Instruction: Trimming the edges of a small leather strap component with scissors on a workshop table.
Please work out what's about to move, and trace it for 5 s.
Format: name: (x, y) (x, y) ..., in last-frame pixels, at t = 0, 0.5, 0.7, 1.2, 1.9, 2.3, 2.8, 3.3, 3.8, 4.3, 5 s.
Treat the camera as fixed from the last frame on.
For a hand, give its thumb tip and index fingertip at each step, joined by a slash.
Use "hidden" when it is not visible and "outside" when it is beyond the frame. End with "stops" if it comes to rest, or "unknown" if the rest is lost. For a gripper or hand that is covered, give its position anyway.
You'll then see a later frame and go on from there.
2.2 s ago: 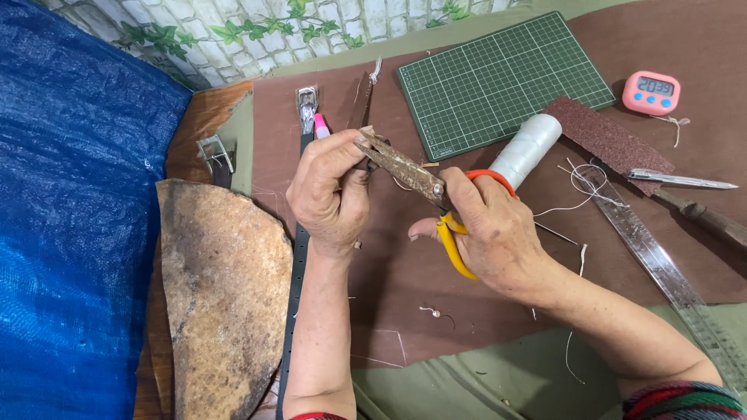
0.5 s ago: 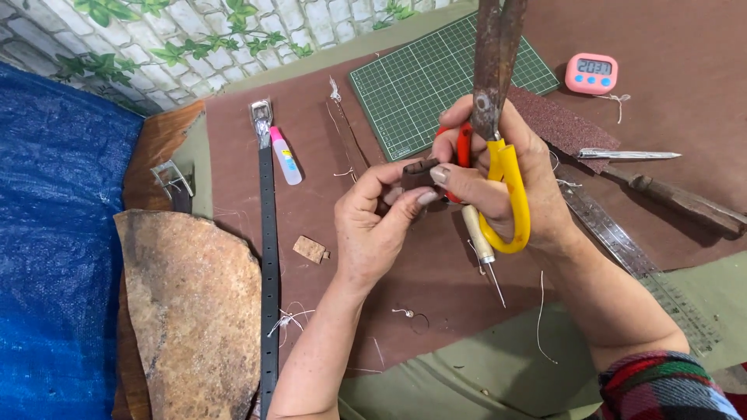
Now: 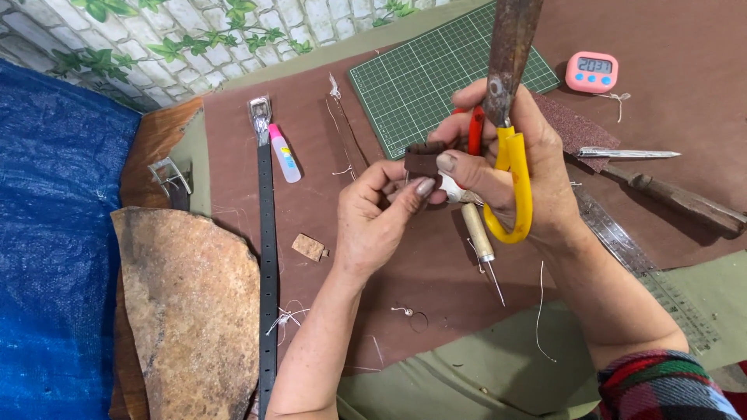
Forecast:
scissors with red and yellow handles: (500, 111) (480, 113) (478, 114) (413, 174) (397, 204) (399, 216) stops
short folded brown leather strap piece: (423, 161) (427, 160) (422, 161) (388, 160) (380, 156) (376, 160) (401, 162) (405, 161) (409, 160) (405, 169) (402, 170)
left hand: (428, 187)/(425, 176) (435, 184)/(413, 145) (425, 181)/(412, 150) (393, 169)/(385, 149) (382, 161)/(374, 144) (377, 167)/(368, 148) (403, 169)/(395, 149) (398, 171)/(388, 142) (355, 164)/(384, 139) (389, 165)/(393, 151) (395, 165)/(388, 155)
right hand: (442, 161)/(458, 106) (436, 163)/(443, 115) (435, 161)/(441, 115) (404, 191)/(390, 139) (396, 220)/(405, 202) (399, 190)/(404, 192) (412, 166)/(409, 151) (415, 160)/(416, 155) (424, 160)/(426, 154) (417, 169)/(422, 164) (413, 174)/(418, 165)

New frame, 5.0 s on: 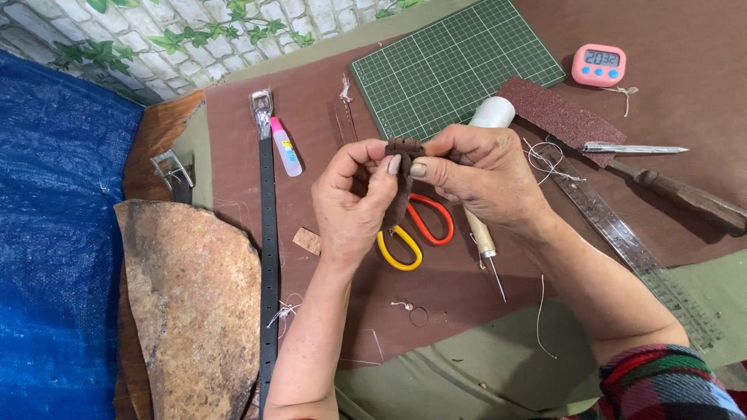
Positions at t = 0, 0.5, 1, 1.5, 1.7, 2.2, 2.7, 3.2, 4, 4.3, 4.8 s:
short folded brown leather strap piece: (403, 163) (403, 160) (399, 158) (404, 165) (404, 175) (411, 177) (413, 173) (421, 174) (389, 236) (372, 236) (260, 237)
left hand: (396, 158)/(388, 148) (397, 161)/(388, 143) (398, 162)/(395, 149) (407, 172)/(401, 147) (394, 175)/(401, 158) (400, 176)/(405, 166) (407, 168)/(414, 159) (413, 171)/(420, 159) (378, 235)/(392, 238) (377, 232)/(384, 244) (228, 238)/(229, 239)
right hand: (414, 168)/(419, 159) (414, 164)/(415, 153) (415, 164)/(414, 138) (418, 162)/(414, 153) (420, 163)/(415, 154) (435, 156)/(421, 164) (421, 158)/(419, 161) (429, 164)/(429, 155) (398, 234)/(390, 223) (387, 237)/(380, 226) (397, 191)/(399, 177)

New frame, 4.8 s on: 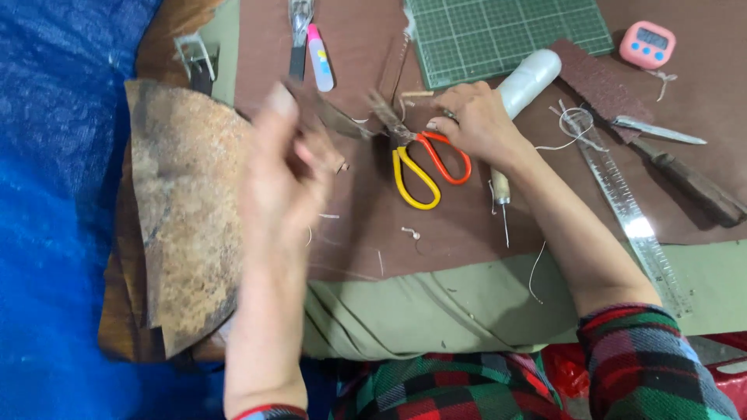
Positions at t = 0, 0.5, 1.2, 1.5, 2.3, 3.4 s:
scissors with red and yellow handles: (407, 142) (357, 167) (431, 206) (525, 244) (524, 322) (513, 306)
short folded brown leather strap piece: (317, 108) (337, 139) (359, 174) (406, 202) (416, 221) (424, 210)
right hand: (431, 123)/(436, 110) (383, 174)/(391, 165) (470, 227)/(468, 222) (519, 290)/(515, 216) (540, 362)/(496, 330) (536, 351)/(488, 316)

